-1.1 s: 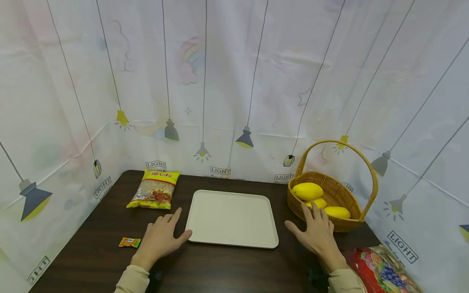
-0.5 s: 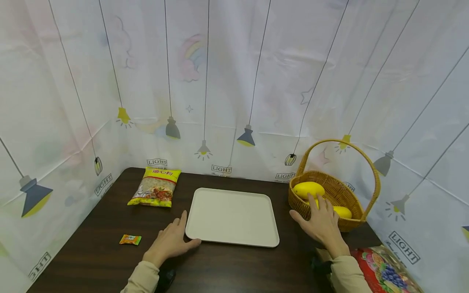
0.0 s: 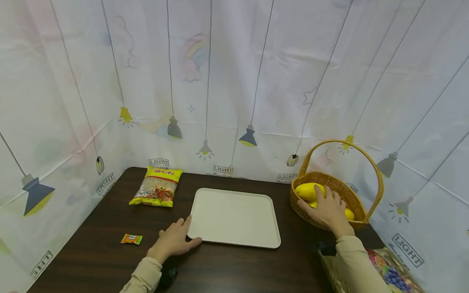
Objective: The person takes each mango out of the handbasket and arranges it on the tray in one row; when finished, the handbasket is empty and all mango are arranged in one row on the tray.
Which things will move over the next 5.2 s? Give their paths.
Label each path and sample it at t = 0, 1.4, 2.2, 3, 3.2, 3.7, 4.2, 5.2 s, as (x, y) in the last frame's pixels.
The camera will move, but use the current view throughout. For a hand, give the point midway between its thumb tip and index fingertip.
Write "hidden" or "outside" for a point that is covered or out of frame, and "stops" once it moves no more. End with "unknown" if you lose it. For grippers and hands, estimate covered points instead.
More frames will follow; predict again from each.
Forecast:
yellow mango: (310, 191) (309, 189) (305, 184) (268, 188) (254, 193) (224, 202) (214, 208) (202, 204)
right hand: (312, 191) (312, 185) (309, 179) (273, 185) (259, 190) (230, 200) (220, 205) (209, 204)

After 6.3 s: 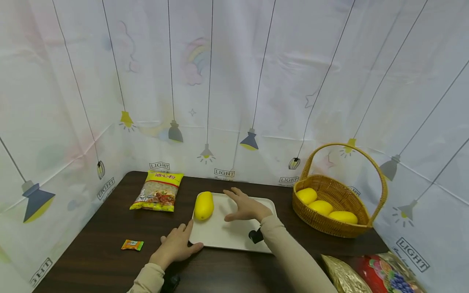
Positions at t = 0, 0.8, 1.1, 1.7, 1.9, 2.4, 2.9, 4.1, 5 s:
right hand: (232, 202) (280, 192) (297, 194) (325, 200) (329, 202) (328, 202) (324, 201) (322, 201) (328, 195)

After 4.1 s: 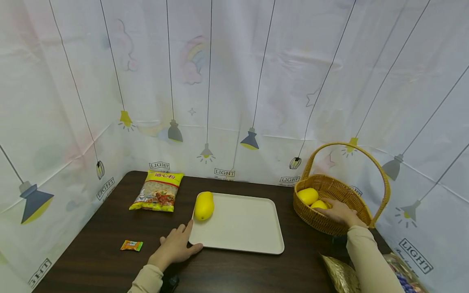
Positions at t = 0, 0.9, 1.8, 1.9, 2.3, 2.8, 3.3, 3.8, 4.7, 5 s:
yellow mango: (322, 208) (326, 204) (315, 194) (311, 194) (296, 192) (280, 193) (260, 198) (243, 203) (228, 210) (225, 210)
right hand: (324, 201) (329, 195) (317, 188) (314, 187) (301, 186) (284, 187) (265, 193) (248, 199) (233, 203) (231, 204)

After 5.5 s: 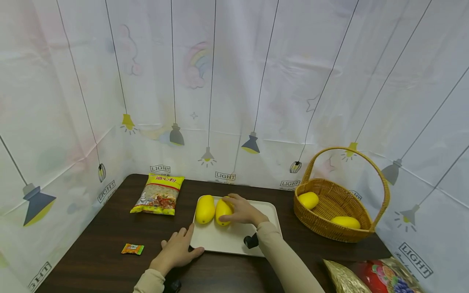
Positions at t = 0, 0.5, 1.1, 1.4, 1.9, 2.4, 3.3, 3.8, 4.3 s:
right hand: (229, 207) (227, 207) (227, 206) (228, 205) (235, 201) (252, 194) (304, 193) (327, 199) (337, 202)

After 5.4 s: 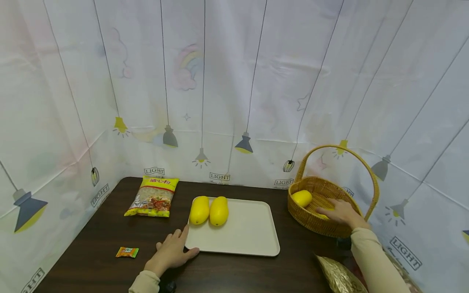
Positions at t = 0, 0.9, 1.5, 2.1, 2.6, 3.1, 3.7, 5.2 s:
yellow mango: (331, 216) (328, 213) (327, 211) (326, 202) (312, 197) (298, 196) (275, 201) (239, 214)
right hand: (328, 202) (325, 205) (325, 204) (325, 196) (314, 190) (300, 192) (276, 199) (246, 211)

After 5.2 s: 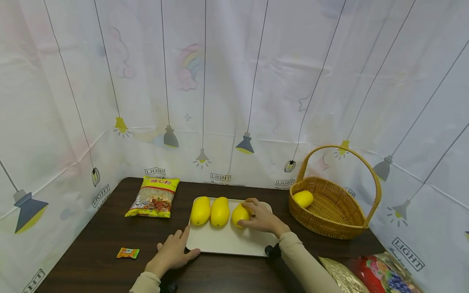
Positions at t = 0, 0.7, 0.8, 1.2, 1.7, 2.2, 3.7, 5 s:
right hand: (247, 211) (246, 213) (246, 213) (246, 212) (247, 212) (249, 209) (289, 188) (307, 193)

